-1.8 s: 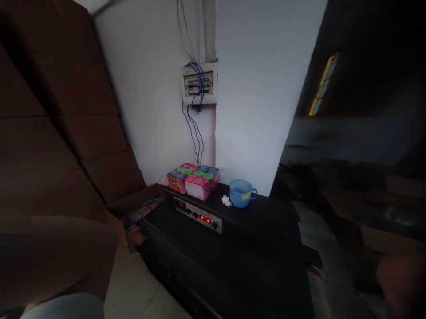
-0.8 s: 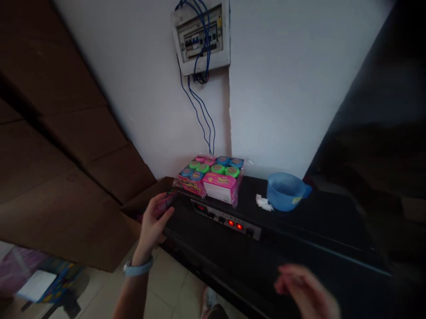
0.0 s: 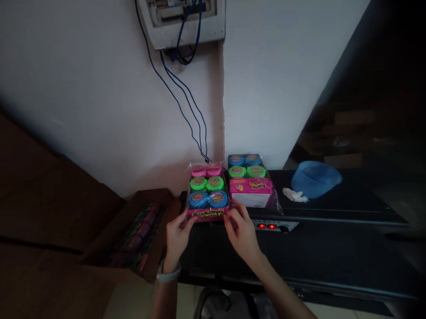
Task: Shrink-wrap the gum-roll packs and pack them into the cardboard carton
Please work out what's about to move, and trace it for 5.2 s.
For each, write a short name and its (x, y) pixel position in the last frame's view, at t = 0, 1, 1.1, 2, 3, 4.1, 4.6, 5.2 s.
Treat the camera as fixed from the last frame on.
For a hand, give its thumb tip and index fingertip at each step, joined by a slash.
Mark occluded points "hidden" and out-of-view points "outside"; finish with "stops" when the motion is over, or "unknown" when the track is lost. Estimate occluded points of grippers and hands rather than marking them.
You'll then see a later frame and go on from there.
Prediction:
pink gum-roll pack in clear film: (207, 191) (410, 308) outside outside outside (415, 277) (420, 278) (417, 275)
left hand: (196, 217)/(194, 215) outside outside (415, 306)/(403, 290) outside/(425, 258) (403, 278)/(401, 260) (398, 274)/(407, 260) (406, 275)/(418, 262)
right hand: (228, 217)/(226, 220) outside outside outside outside outside/(412, 263) outside outside/(411, 262)

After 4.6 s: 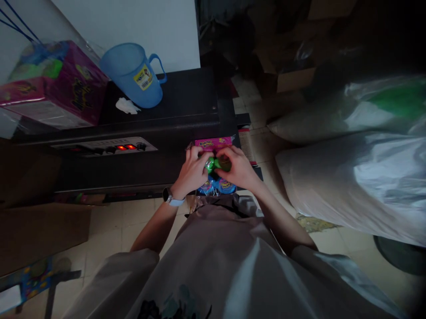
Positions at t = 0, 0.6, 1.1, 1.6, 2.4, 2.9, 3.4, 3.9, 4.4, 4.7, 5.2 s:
pink gum-roll pack in clear film: (214, 167) (213, 165) (216, 166) (216, 167) (227, 174) stops
left hand: (201, 167)/(213, 157) (202, 167)/(210, 156) (204, 152)/(204, 144) (214, 153)/(219, 142) (218, 160)/(222, 145) (219, 162)/(222, 144) (219, 159)/(223, 145) (216, 164)/(224, 146) (217, 162)/(221, 145) (213, 160)/(211, 145) (202, 168)/(195, 155)
right hand: (218, 169)/(217, 158) (216, 167)/(214, 157) (232, 151)/(225, 136) (230, 148)/(222, 140) (236, 150)/(223, 139) (235, 152)/(224, 149) (233, 151)/(224, 145) (234, 151)/(224, 147) (238, 154)/(222, 146) (227, 157)/(217, 145) (220, 157)/(214, 148)

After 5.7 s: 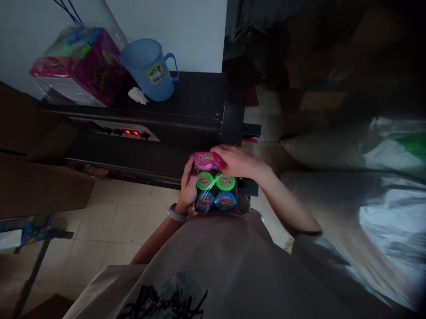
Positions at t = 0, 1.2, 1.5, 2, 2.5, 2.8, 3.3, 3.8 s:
left hand: (198, 174)/(195, 156) (202, 173)/(198, 153) (202, 177)/(198, 153) (202, 175)/(198, 152) (202, 174)/(198, 151) (202, 174)/(200, 150) stops
right hand: (220, 165)/(211, 153) (216, 164)/(206, 153) (224, 168)/(221, 149) (220, 188)/(224, 178) (216, 186)/(217, 176) (215, 185)/(214, 178) (212, 186)/(217, 174) (215, 184)/(215, 167)

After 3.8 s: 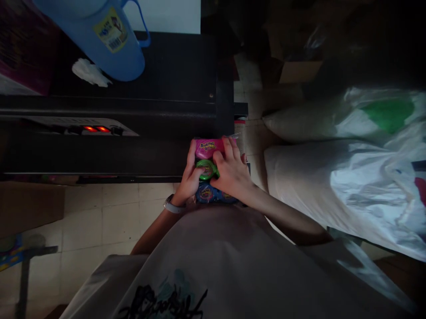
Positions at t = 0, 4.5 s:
pink gum-roll pack in clear film: (213, 170) (252, 130)
left hand: (203, 168)/(196, 140) outside
right hand: (215, 179)/(212, 160) (278, 135)/(274, 136)

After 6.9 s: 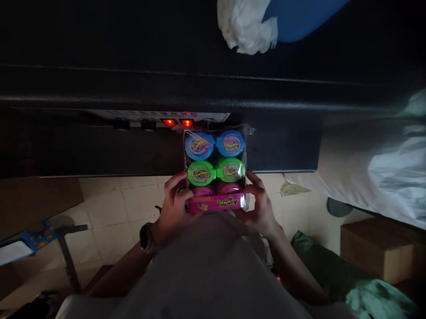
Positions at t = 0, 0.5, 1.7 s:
pink gum-roll pack in clear film: (214, 171) (215, 183) (219, 195)
left hand: (202, 203)/(195, 193) (203, 203)/(192, 197) (190, 163)/(195, 140)
right hand: (232, 206)/(241, 189) (218, 213)/(223, 193) (232, 159)/(223, 146)

